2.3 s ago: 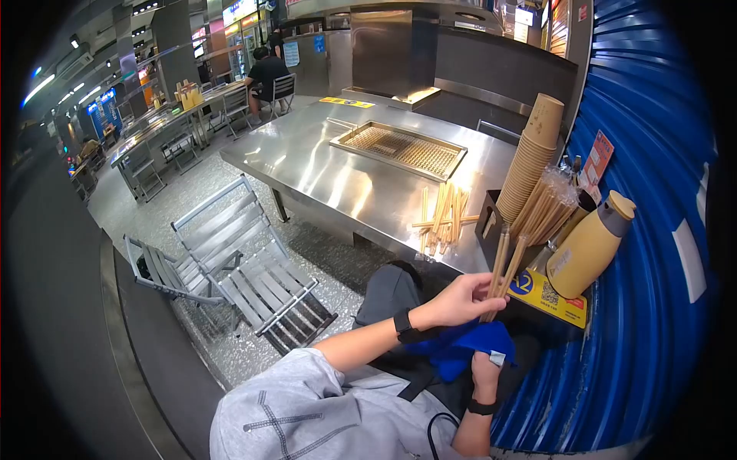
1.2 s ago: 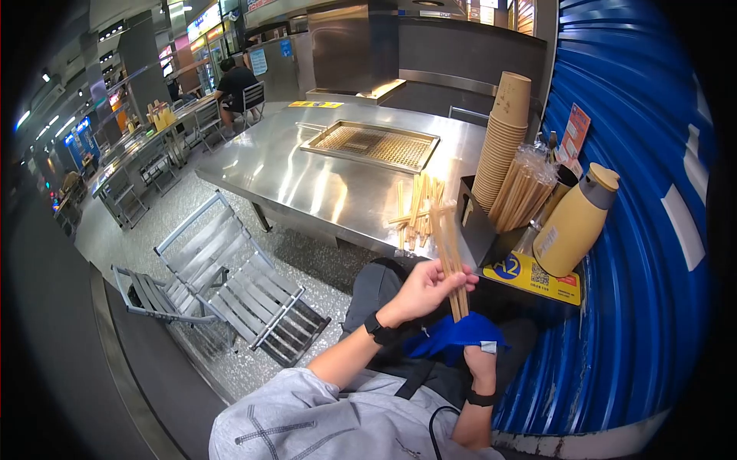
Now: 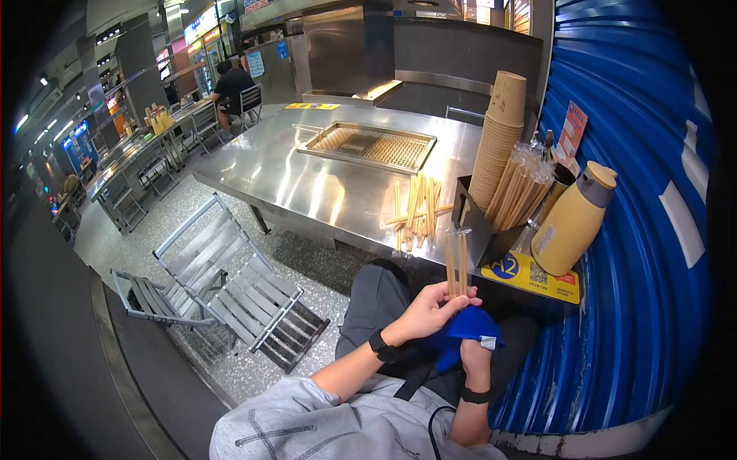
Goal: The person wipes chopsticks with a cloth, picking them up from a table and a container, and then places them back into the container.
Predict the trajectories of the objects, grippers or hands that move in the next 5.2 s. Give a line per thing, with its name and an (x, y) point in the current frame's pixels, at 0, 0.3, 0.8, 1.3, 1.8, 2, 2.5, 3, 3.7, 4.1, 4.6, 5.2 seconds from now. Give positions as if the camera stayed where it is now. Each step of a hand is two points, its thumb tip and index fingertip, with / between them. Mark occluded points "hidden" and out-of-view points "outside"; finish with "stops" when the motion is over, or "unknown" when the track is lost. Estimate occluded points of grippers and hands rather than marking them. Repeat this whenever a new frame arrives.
blue cloth: (466, 330) (458, 337) (455, 337) (459, 337) (454, 342) (458, 333) (453, 338) (449, 340) (466, 329) (472, 328) (481, 331) (485, 322)
bunch of wrapped chopsticks: (458, 271) (442, 270) (447, 272) (449, 279) (437, 271) (449, 272) (437, 270) (432, 270) (462, 275) (451, 279) (499, 308) (517, 301)
left hand: (465, 299)/(474, 293) (452, 274)/(460, 271) (457, 286)/(465, 279) (455, 288)/(465, 288) (440, 269)/(448, 270) (456, 285)/(462, 285) (442, 270)/(451, 268) (436, 267)/(445, 267) (465, 296)/(472, 283) (458, 298)/(467, 294) (467, 329)/(470, 326) (467, 319)/(464, 323)
right hand: (462, 322)/(458, 322) (458, 329)/(454, 330) (455, 330)/(452, 328) (456, 331)/(452, 329) (452, 336)/(449, 336) (454, 327)/(451, 326) (454, 334)/(451, 332) (449, 337)/(444, 333) (456, 325)/(455, 321) (466, 325)/(467, 316) (479, 320)/(480, 313) (488, 315)/(485, 309)

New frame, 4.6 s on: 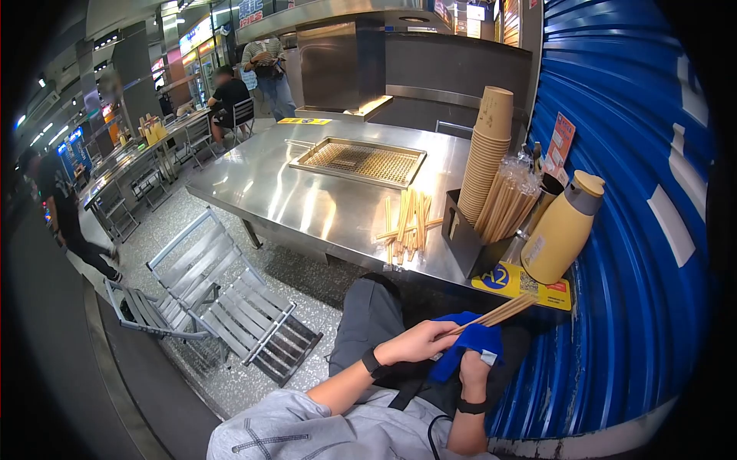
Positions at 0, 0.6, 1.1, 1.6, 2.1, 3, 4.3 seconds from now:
blue cloth: (472, 340) (476, 332) (480, 324) (504, 320) (467, 315) (485, 294) (463, 310)
bunch of wrapped chopsticks: (489, 317) (507, 311) (504, 308) (491, 328) (486, 316) (485, 305) (487, 307)
left hand: (458, 339)/(461, 336) (458, 329)/(455, 333) (459, 329)/(452, 344) (454, 338)/(444, 347) (458, 337)/(449, 341) (450, 329)/(435, 349) (460, 329)/(451, 344)
right hand: (471, 330)/(471, 323) (479, 324)/(476, 319) (490, 318)/(481, 308) (530, 312)/(517, 305) (502, 303)/(490, 295) (526, 270)/(514, 263) (509, 292)/(494, 286)

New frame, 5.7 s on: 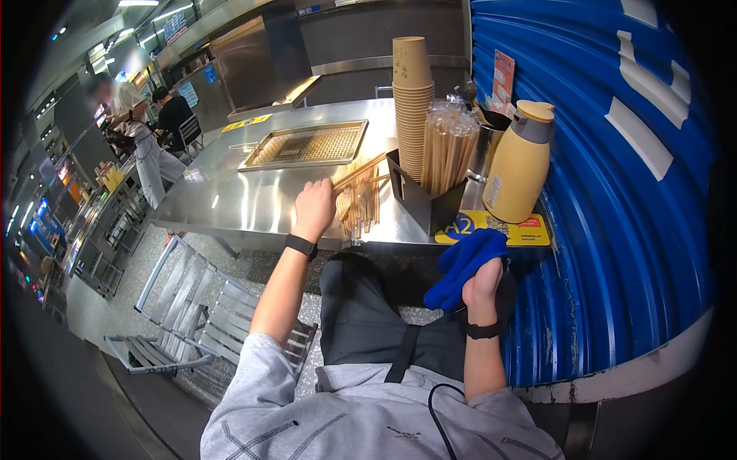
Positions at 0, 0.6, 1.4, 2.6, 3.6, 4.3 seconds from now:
blue cloth: (464, 263) (464, 266) (461, 268) (464, 267) (463, 279) (393, 297)
bunch of wrapped chopsticks: (355, 175) (340, 131) (356, 193) hidden hidden hidden
bunch of wrapped chopsticks: hidden hidden hidden hidden (374, 126) (377, 242)
left hand: (337, 193)/(328, 191) (321, 153)/(312, 154) (352, 217)/(330, 216) (411, 162)/(402, 149) (394, 122)/(383, 112) (369, 221)/(381, 227)
right hand: (503, 238)/(482, 239) (494, 241)/(477, 244) (494, 243)/(474, 250) (494, 244)/(474, 247) (482, 266)/(465, 250) (386, 292)/(383, 291)

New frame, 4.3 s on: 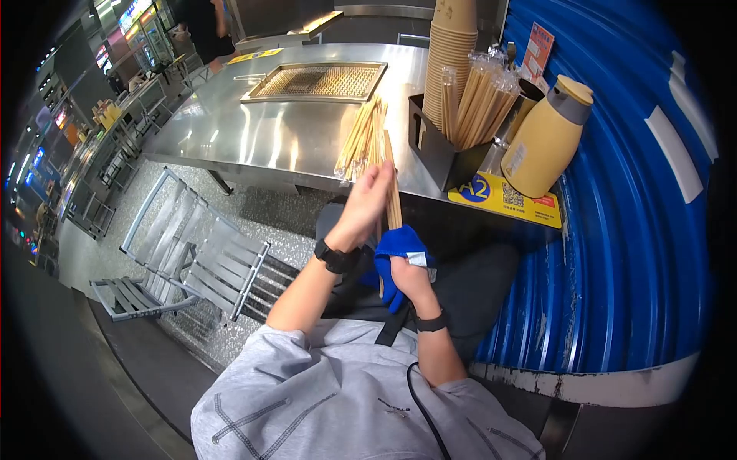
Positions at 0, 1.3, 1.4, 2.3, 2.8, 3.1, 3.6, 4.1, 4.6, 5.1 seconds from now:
blue cloth: (397, 253) (404, 254) (406, 256) (448, 234) (443, 242) (430, 245) (444, 241) (480, 248) (444, 240) (433, 235)
bunch of wrapped chopsticks: (390, 190) (375, 163) (379, 166) (411, 199) (465, 216) (450, 216) (456, 204) (451, 234) (460, 232) (456, 205)
left hand: (385, 165)/(396, 174) (387, 170)/(396, 171) (394, 183)/(406, 184) (414, 242)/(417, 240) (421, 254)/(420, 266) (407, 248)/(404, 257) (416, 245)/(412, 258) (406, 256)/(397, 270) (421, 255)/(412, 268) (416, 242)/(413, 259)
right hand: (391, 246)/(388, 244) (412, 239)/(406, 230) (418, 238)/(411, 227) (458, 238)/(447, 224) (446, 232)/(447, 227) (428, 237)/(423, 231) (434, 237)/(427, 231) (495, 232)/(486, 219) (472, 228)/(461, 221) (433, 232)/(424, 229)

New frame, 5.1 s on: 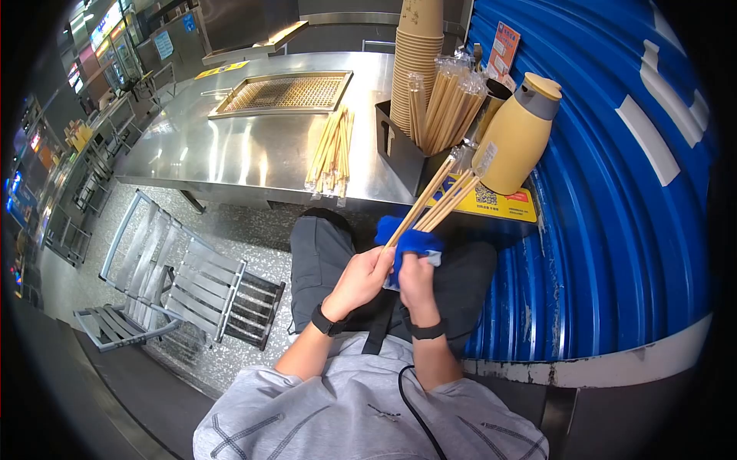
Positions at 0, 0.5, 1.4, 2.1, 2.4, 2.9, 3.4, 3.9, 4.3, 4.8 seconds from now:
blue cloth: (409, 242) (441, 225) (416, 246) (413, 233) (420, 231) (372, 264) (385, 284) (408, 280) (400, 256) (394, 268)
bunch of wrapped chopsticks: (430, 209) (436, 234) (438, 220) (435, 212) (432, 226) (383, 257) (349, 229) (324, 225) (356, 230) (345, 237)
left hand: (392, 250)/(391, 267) (403, 262)/(395, 283) (403, 256)/(397, 275) (405, 257)/(400, 275) (398, 275)/(398, 272) (361, 211)/(368, 213) (357, 208)/(369, 218) (308, 198)/(328, 210) (380, 219)/(383, 236) (356, 214)/(364, 241)
right hand: (409, 238)/(399, 236) (451, 217)/(442, 213) (417, 236)/(413, 236) (428, 221)/(416, 224) (433, 214)/(421, 212) (374, 248)/(366, 246) (387, 274)/(383, 274) (423, 263)/(412, 260) (382, 267)/(384, 247) (381, 281)/(379, 263)

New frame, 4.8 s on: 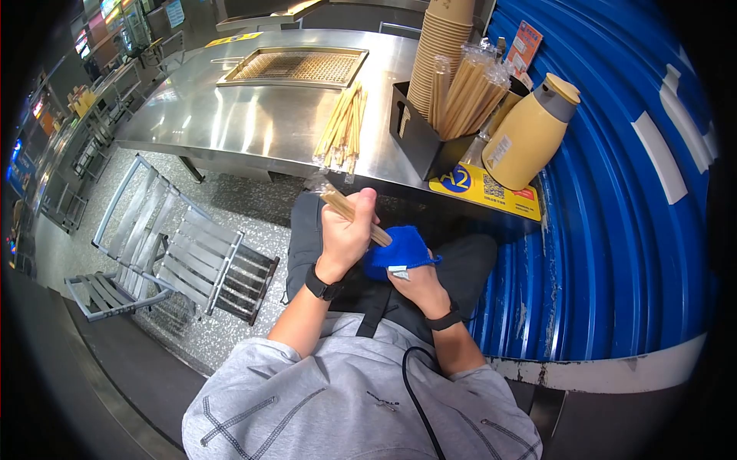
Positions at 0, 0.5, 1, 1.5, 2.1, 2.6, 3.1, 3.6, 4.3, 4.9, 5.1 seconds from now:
blue cloth: (400, 251) (410, 242) (407, 246) (405, 255) (396, 257) (402, 257) (422, 236) (440, 228) (433, 227) (496, 229) (482, 232)
bunch of wrapped chopsticks: (355, 214) (370, 215) (365, 214) (351, 214) (370, 214) (385, 202) (438, 221) (467, 220) (470, 217) (397, 174) (318, 117)
left hand: (369, 191)/(373, 219) (399, 207)/(387, 230) (385, 199)/(380, 222) (361, 189)/(360, 214) (387, 214)/(382, 217) (395, 225)/(400, 222) (412, 250)/(415, 242) (424, 247)/(414, 257) (420, 245)/(412, 256) (351, 209)/(346, 219) (304, 160)/(306, 165)
right hand: (385, 263)/(385, 245) (387, 254)/(390, 235) (394, 261)/(392, 246) (398, 269)/(392, 258) (389, 262)/(386, 251) (400, 255)/(397, 238) (423, 231)/(417, 226) (454, 226)/(440, 220) (448, 223)/(432, 219) (536, 229)/(521, 205) (523, 229)/(504, 206)

